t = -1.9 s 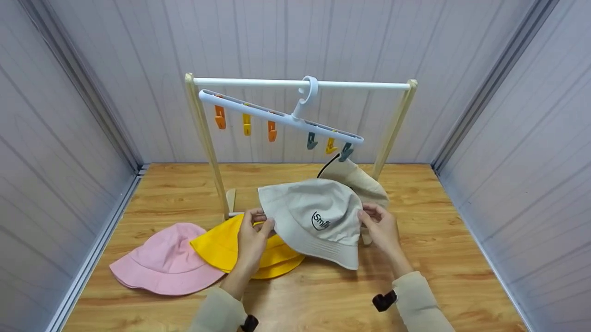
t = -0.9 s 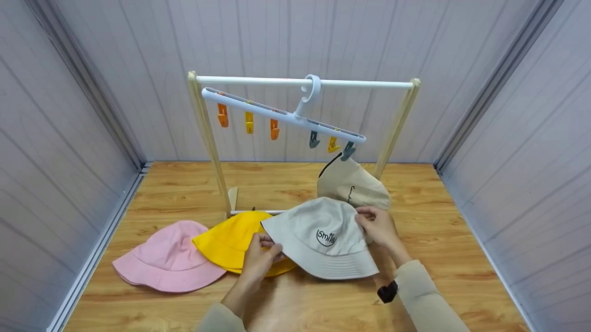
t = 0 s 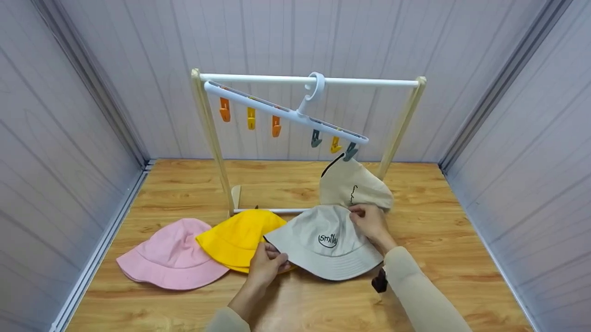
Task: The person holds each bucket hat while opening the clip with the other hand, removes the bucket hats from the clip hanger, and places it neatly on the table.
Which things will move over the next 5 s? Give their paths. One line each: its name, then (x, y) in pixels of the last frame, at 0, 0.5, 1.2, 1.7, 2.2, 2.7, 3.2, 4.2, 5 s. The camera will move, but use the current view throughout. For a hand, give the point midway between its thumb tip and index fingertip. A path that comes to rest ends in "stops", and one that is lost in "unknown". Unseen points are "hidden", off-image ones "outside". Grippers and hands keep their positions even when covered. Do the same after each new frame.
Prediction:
left hand: (279, 250) (281, 254) (280, 257) (270, 248) (268, 223) (280, 198) (306, 175) (331, 162) (332, 162)
right hand: (347, 210) (346, 208) (342, 210) (347, 209) (358, 192) (368, 176) (373, 166) (375, 165) (368, 160)

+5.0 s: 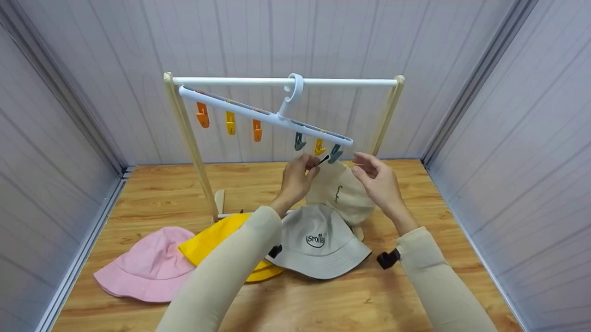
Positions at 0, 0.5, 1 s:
right hand: (351, 160) (341, 152) (338, 150)

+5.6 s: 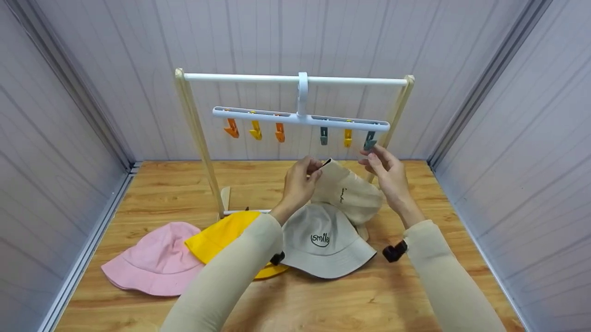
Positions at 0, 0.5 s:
right hand: (367, 148) (393, 168)

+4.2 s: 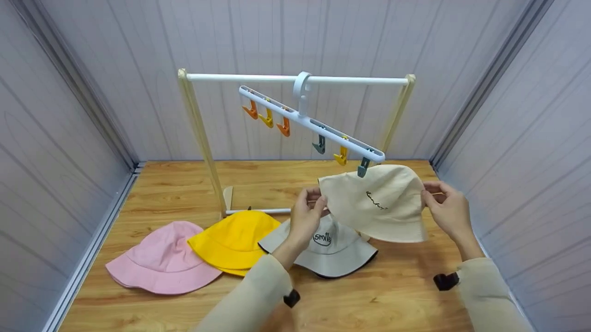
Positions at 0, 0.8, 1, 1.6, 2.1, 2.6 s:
cream bucket hat with script lettering: (375, 202) (399, 227) (401, 230) (396, 230) (390, 233) (385, 236)
left hand: (322, 193) (347, 232) (351, 237) (352, 242) (349, 246) (348, 247)
right hand: (419, 186) (426, 196) (425, 198) (415, 197) (408, 198) (400, 204)

